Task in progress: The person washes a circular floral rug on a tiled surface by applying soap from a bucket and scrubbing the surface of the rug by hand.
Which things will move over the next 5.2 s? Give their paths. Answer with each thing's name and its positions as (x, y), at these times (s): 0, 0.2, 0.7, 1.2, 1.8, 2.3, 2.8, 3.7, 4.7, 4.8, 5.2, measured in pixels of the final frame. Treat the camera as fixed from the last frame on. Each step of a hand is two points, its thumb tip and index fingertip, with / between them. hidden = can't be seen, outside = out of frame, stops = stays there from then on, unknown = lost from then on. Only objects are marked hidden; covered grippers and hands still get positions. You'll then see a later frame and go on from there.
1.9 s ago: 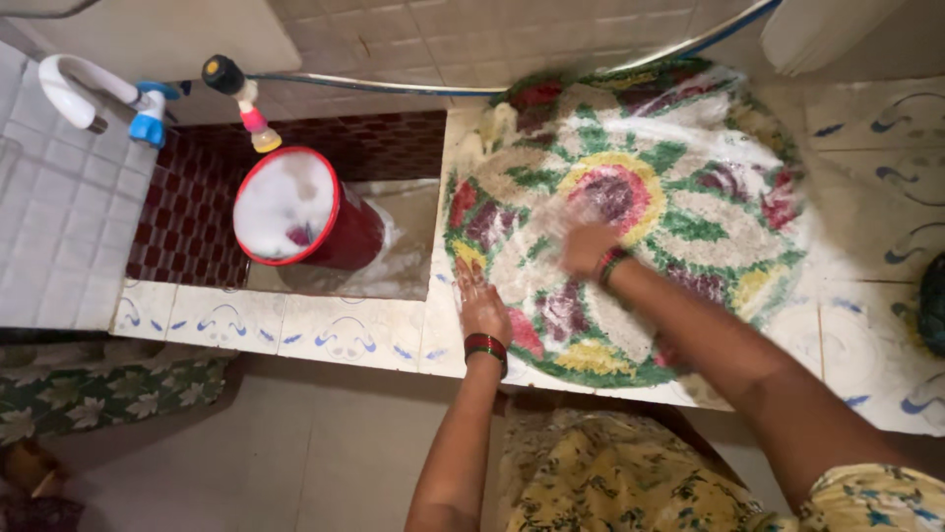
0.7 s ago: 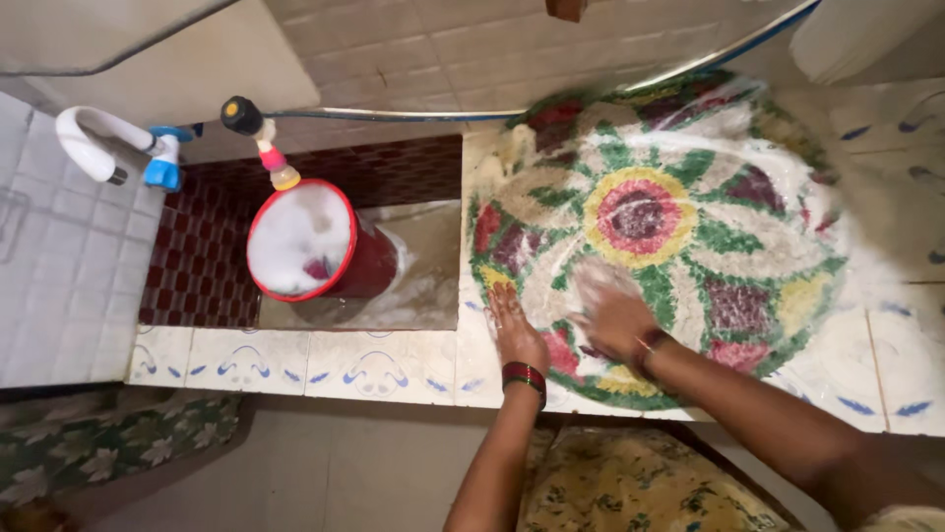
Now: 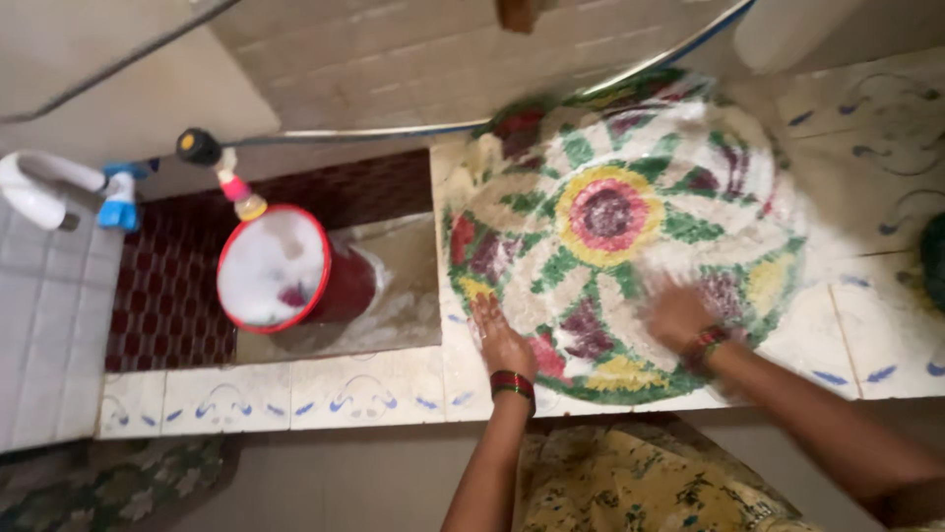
left hand: (507, 328)/(490, 294) (504, 331)/(489, 298) (516, 330)/(500, 295) (514, 329)/(501, 292) (512, 322)/(492, 293) (520, 313)/(494, 292) (517, 314)/(488, 290) (506, 314)/(475, 289) (423, 293)/(423, 277) (419, 294)/(417, 275) (417, 299)/(412, 278)
right hand: (638, 300)/(644, 256) (530, 297)/(525, 258) (686, 279)/(718, 234) (628, 180)/(645, 170) (657, 166)/(689, 162) (665, 282)/(687, 237) (529, 285)/(532, 258) (582, 325)/(584, 296) (487, 325)/(464, 296) (447, 269)/(437, 238) (448, 337)/(440, 292)

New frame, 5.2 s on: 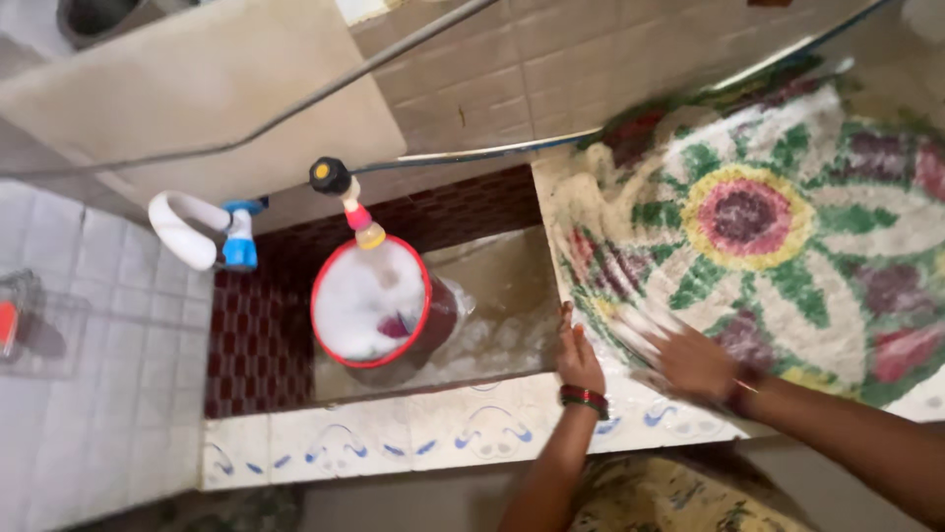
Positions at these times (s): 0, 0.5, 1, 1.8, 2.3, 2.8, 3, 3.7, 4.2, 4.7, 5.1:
left hand: (578, 330)/(567, 309) (574, 337)/(561, 314) (591, 334)/(573, 315) (600, 338)/(585, 321) (625, 330)/(621, 314) (693, 336)/(662, 313) (718, 340)/(675, 311) (735, 340)/(686, 316) (722, 341)/(687, 317) (723, 341)/(687, 316) (720, 342)/(674, 322)
right hand: (627, 368)/(611, 319) (640, 210)/(639, 199) (664, 271)/(668, 270) (724, 283)/(738, 266) (860, 229)/(891, 227) (705, 289)/(719, 268) (897, 260)/(923, 212) (919, 208)/(926, 188) (744, 293)/(721, 265) (815, 353)/(790, 304) (835, 170)/(856, 146)

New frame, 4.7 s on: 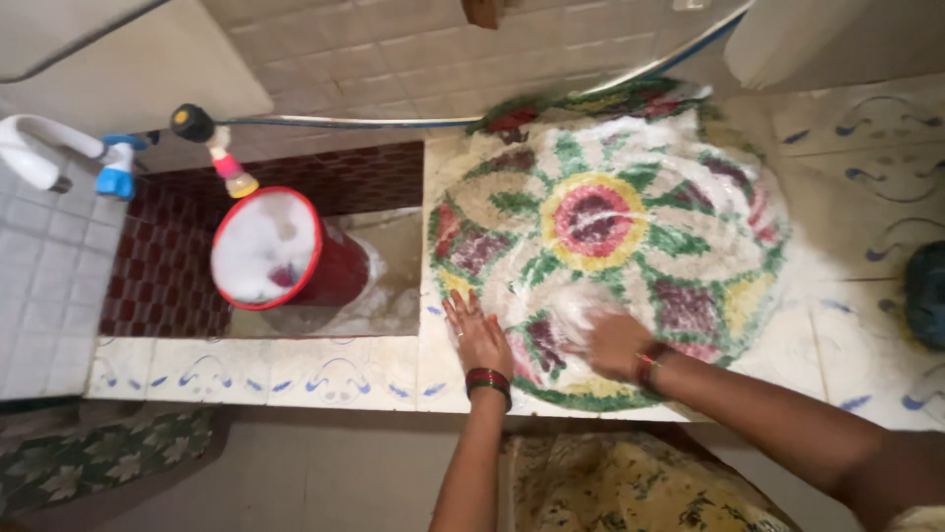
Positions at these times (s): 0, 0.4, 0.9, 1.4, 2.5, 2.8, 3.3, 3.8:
left hand: (494, 316)/(470, 290) (489, 316)/(457, 293) (489, 310)/(455, 288) (476, 305)/(438, 283) (472, 310)/(434, 287) (473, 309)/(434, 287) (470, 310)/(433, 286) (426, 307)/(403, 288)
right hand: (571, 339)/(568, 295) (640, 183)/(668, 164) (636, 162)/(659, 174) (599, 289)/(617, 270) (506, 221)/(532, 175) (585, 310)/(589, 265) (510, 297)/(514, 249) (455, 301)/(422, 269)

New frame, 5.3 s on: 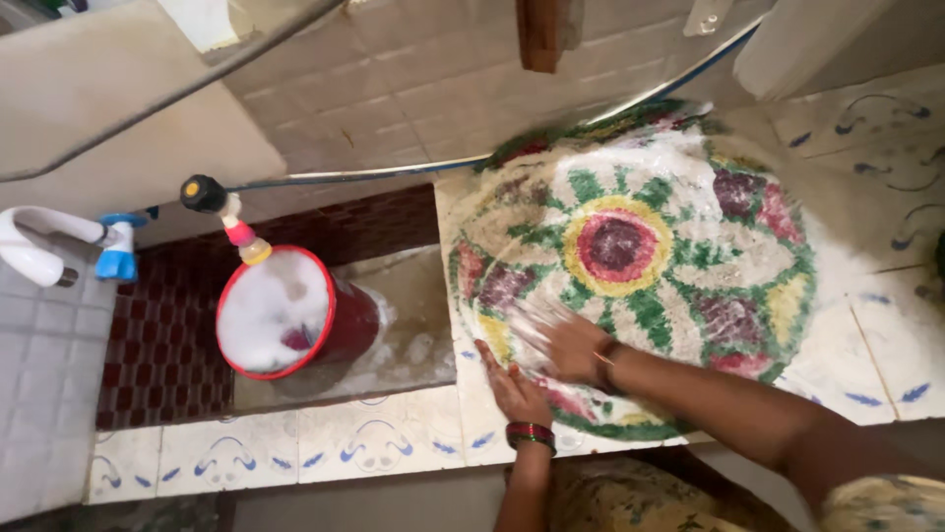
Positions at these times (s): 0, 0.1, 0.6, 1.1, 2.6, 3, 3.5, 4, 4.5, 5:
left hand: (510, 366)/(480, 346) (511, 364)/(481, 343) (513, 362)/(483, 345) (503, 362)/(475, 343) (451, 347)/(435, 325) (452, 350)/(437, 327) (465, 348)/(444, 325) (483, 347)/(460, 323) (497, 347)/(476, 321) (570, 327)/(540, 302)
right hand: (534, 360)/(517, 319) (526, 310)/(515, 276) (714, 232)/(745, 188) (559, 338)/(539, 302) (519, 397)/(501, 358) (508, 235)/(515, 228) (465, 301)/(462, 272) (620, 330)/(642, 337) (695, 212)/(716, 205) (596, 318)/(601, 299)

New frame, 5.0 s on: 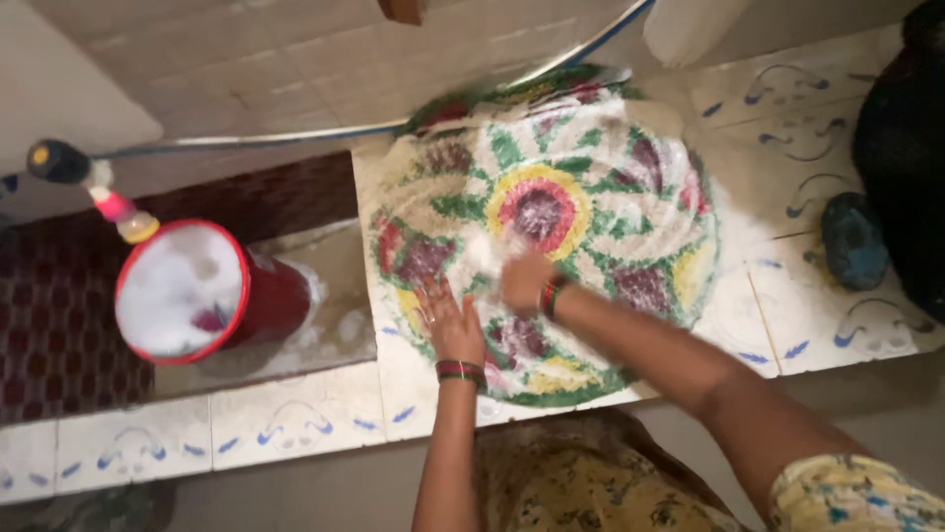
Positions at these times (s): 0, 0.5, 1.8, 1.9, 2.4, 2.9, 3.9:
left hand: (468, 298)/(440, 274) (440, 325)/(407, 303) (449, 357)/(380, 321) (449, 351)/(381, 320) (448, 343)/(393, 315) (447, 336)/(392, 310) (456, 336)/(401, 312)
right hand: (499, 288)/(508, 269) (565, 358)/(558, 316) (614, 237)/(641, 228) (593, 301)/(606, 291) (595, 148)/(624, 136) (568, 159)/(578, 164) (676, 132)/(681, 106)

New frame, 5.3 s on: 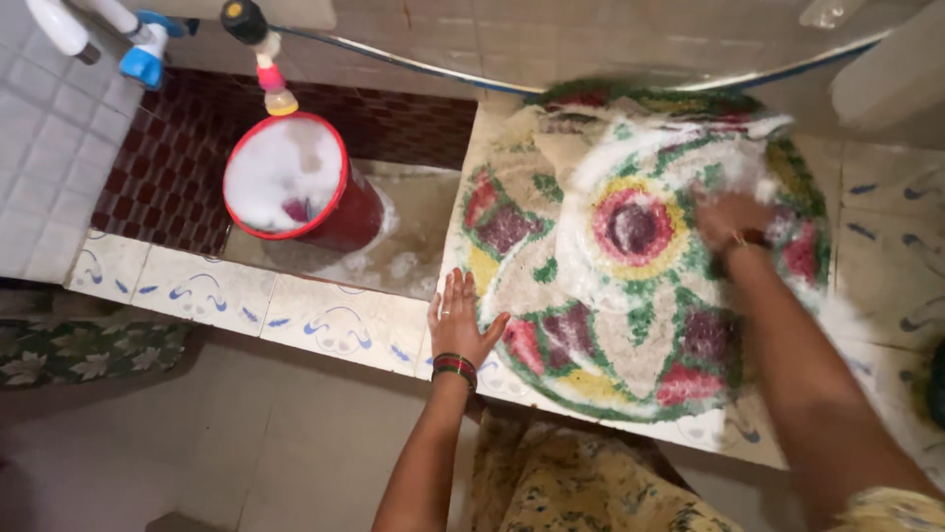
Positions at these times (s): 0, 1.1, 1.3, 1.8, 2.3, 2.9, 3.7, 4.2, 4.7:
left hand: (508, 313)/(465, 270) (476, 275)/(451, 238) (473, 269)/(450, 234) (457, 257)/(446, 226) (454, 255)/(443, 224) (442, 262)/(430, 227) (467, 274)/(454, 233) (474, 278)/(461, 237) (485, 276)/(473, 247)
right hand: (686, 197)/(713, 218) (599, 310)/(620, 297) (730, 223)/(754, 244) (529, 290)/(559, 266) (531, 182)/(555, 181) (520, 164)/(538, 165) (590, 200)/(615, 218) (486, 275)/(507, 249) (637, 334)/(663, 338)

